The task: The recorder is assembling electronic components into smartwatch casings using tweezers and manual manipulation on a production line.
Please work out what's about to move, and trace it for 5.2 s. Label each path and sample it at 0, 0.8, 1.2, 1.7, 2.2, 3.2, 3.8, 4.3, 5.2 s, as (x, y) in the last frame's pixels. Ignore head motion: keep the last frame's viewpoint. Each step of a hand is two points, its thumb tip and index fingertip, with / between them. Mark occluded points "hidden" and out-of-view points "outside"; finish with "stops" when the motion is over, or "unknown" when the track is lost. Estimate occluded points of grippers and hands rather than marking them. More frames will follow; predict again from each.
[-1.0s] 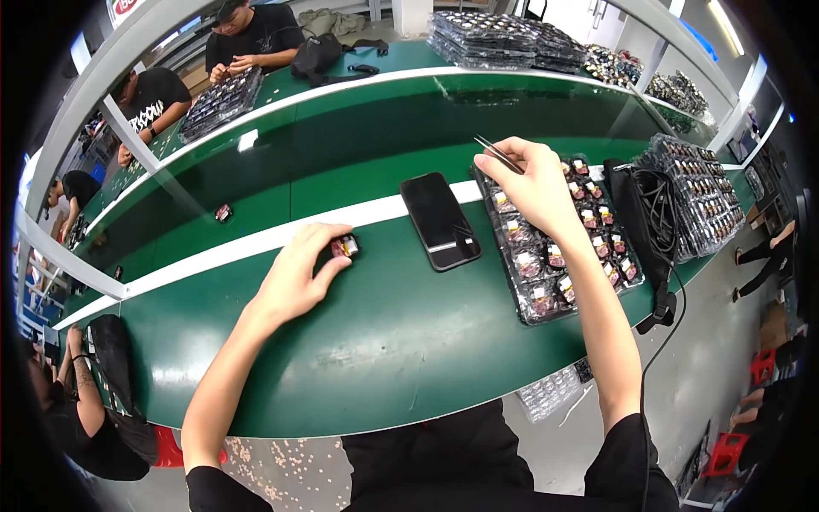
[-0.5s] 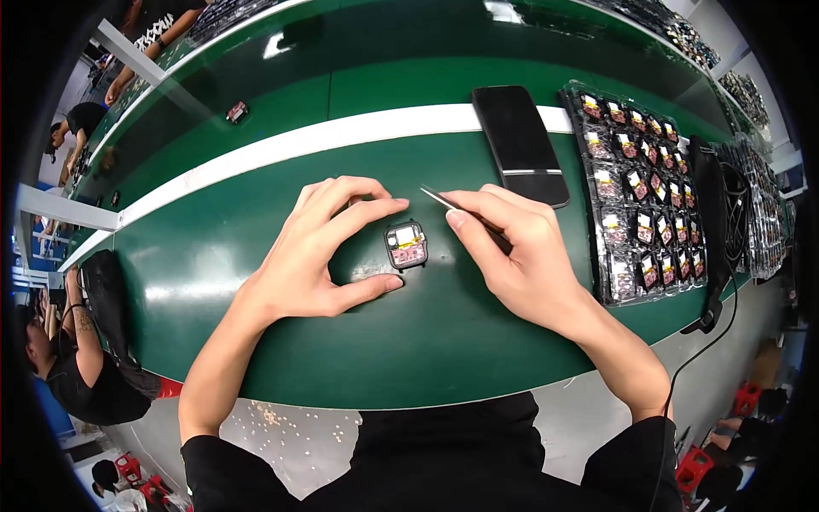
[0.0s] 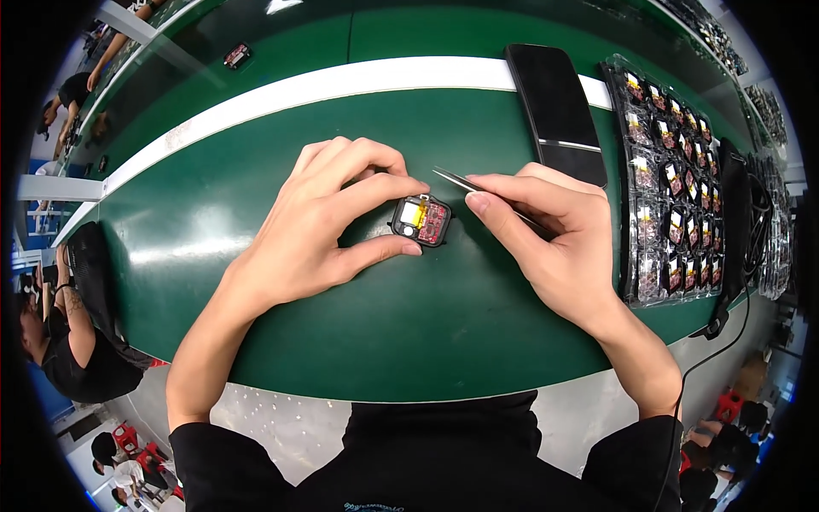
metal tweezers: (493, 201) (485, 223) (482, 224) (477, 224) (480, 222) (475, 226) (478, 233) (483, 198) (613, 147)
open black smartwatch casing: (422, 220) (417, 219) (415, 219) (415, 216) (408, 221) (405, 228) (408, 228) (410, 226) (583, 113)
left hand: (392, 254)/(417, 188) (395, 260)/(417, 193) (391, 257)/(414, 188) (392, 249)/(409, 190) (384, 256)/(408, 193) (388, 255)/(409, 207) (391, 255)/(410, 207) (393, 263)/(412, 201) (305, 319)/(300, 291)
right hand: (480, 203)/(475, 185) (472, 222)/(464, 209) (468, 221)/(460, 206) (464, 221)/(457, 201) (464, 223)/(458, 208) (460, 228)/(454, 215) (464, 230)/(456, 220) (472, 202)/(469, 182) (587, 147)/(601, 113)

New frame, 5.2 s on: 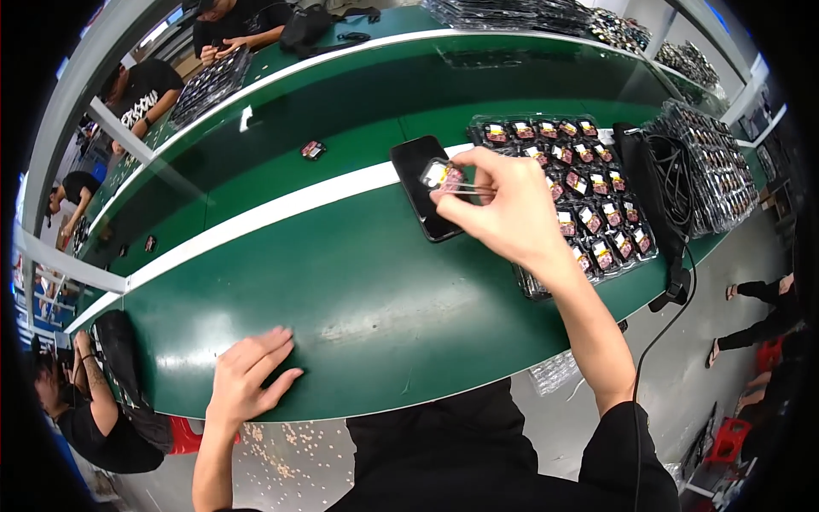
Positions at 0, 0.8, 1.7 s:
metal tweezers: (471, 189) (521, 162) (503, 161)
open black smartwatch casing: (442, 177) (506, 162) hidden
open black smartwatch casing: (314, 150) (314, 150) (329, 144)
left hand: (296, 370)/(289, 346) (337, 159)/(320, 130) (351, 154)/(353, 132)
right hand: (446, 199)/(459, 169) (508, 163)/(528, 151) (483, 159)/(488, 151)

